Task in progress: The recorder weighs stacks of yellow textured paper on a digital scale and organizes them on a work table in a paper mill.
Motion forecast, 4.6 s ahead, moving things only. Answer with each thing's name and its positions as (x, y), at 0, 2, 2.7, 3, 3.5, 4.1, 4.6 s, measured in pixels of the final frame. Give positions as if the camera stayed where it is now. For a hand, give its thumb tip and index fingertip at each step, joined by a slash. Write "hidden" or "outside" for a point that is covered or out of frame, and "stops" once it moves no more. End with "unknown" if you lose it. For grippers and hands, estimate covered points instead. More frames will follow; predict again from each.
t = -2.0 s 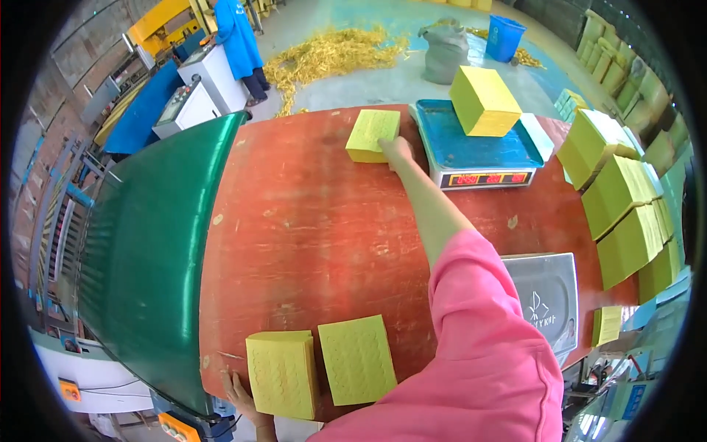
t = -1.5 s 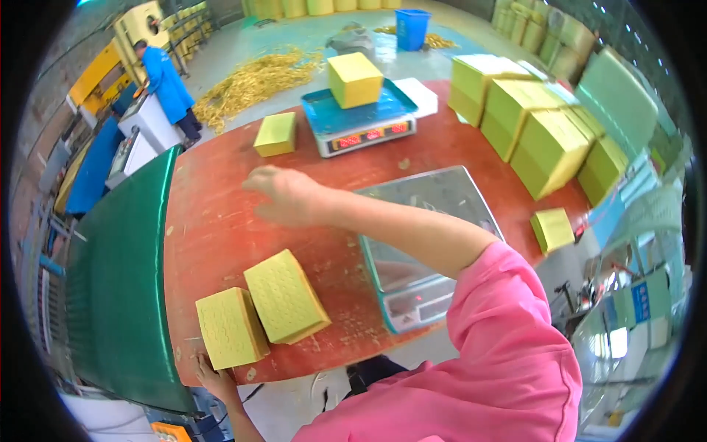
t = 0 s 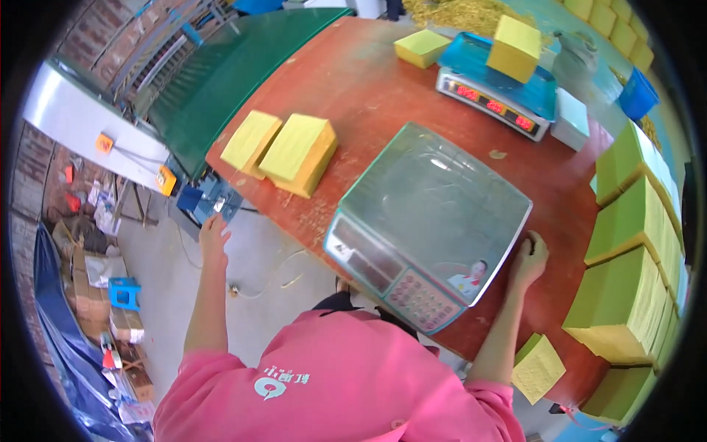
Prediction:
small yellow paper stack: (537, 368) (537, 368) (524, 382) (522, 391) (530, 367) (525, 388) (428, 189)
left hand: (219, 214)/(220, 212) (232, 148)/(236, 136) (283, 218)/(297, 205) (339, 282)/(361, 268) (511, 342)/(540, 300) (519, 347)/(539, 335) (408, 133)/(426, 137)
right hand: (530, 244)/(532, 235) (348, 277)/(357, 270) (519, 396)/(521, 390) (508, 400)/(523, 397) (508, 374)/(525, 376) (511, 391)/(534, 391) (467, 248)/(492, 224)

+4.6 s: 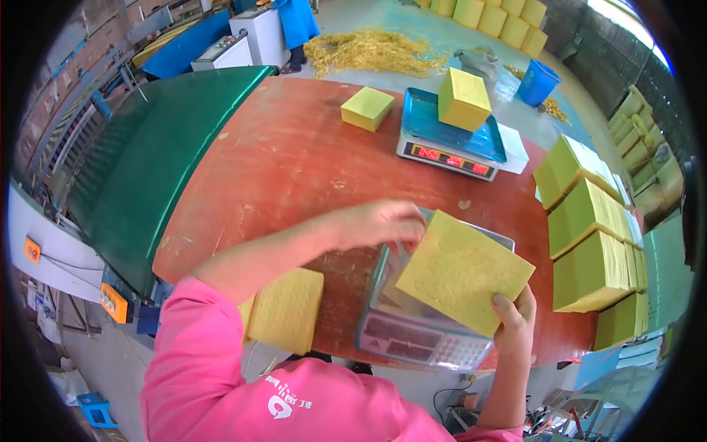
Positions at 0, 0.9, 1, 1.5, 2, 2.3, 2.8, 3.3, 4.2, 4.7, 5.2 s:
small yellow paper stack: (367, 108) (360, 124) (339, 138) (293, 180) (293, 180) (293, 180) (293, 180) (311, 184) (338, 160) (351, 139) (351, 139)
small yellow paper stack: (464, 273) (479, 310) (477, 292) (333, 137) (321, 149) (314, 155) (313, 160) (318, 159) (336, 140) hidden hidden
thick yellow embossed paper stack: (245, 313) (245, 313) (245, 313) (245, 313) (245, 313) (245, 313) (245, 313) (245, 313) (245, 313) (245, 313) (225, 303)
left hand: (418, 223)/(424, 218) (352, 149)/(342, 119) (336, 166)/(323, 132) (300, 136)/(303, 148) (319, 136)/(321, 139) (314, 138)/(314, 143) (309, 149)/(306, 154) (294, 139)/(314, 148) (333, 150)/(335, 154) (270, 162)/(265, 146) (206, 305)/(218, 298)
right hand: (502, 300)/(502, 272) (509, 342)/(515, 321) (511, 324)/(512, 301) (371, 152)/(371, 148) (355, 159)/(354, 160) (343, 170)/(348, 170) (341, 176)/(348, 175) (350, 146)/(350, 156) (370, 336)/(372, 314) (336, 365)/(344, 339) (297, 298)/(312, 264)

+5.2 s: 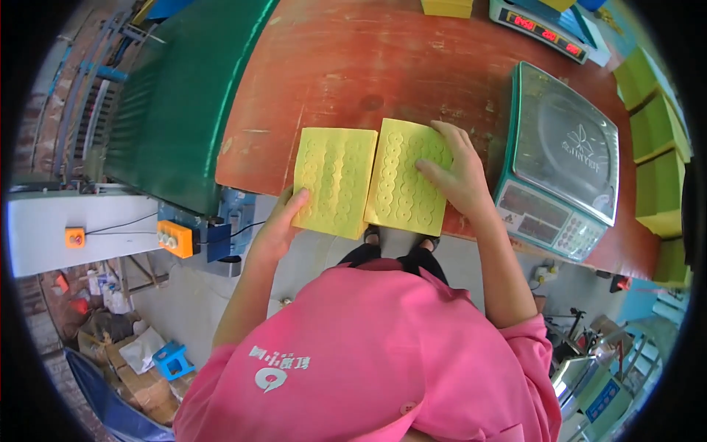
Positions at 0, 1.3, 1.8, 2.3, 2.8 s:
thick yellow embossed paper stack: (334, 182) (327, 215) (633, 140) (613, 152) (604, 155)
thick yellow embossed paper stack: (410, 177) (409, 212) (631, 264) (607, 267) (615, 246)
left hand: (302, 192)/(312, 184) (289, 217)/(312, 202) (603, 130)/(600, 117) (614, 146)/(599, 134) (627, 159)/(622, 149)
right hand: (426, 164)/(441, 123) (422, 246)/(440, 215) (627, 299)/(629, 261) (611, 293)/(604, 270) (621, 274)/(613, 248)

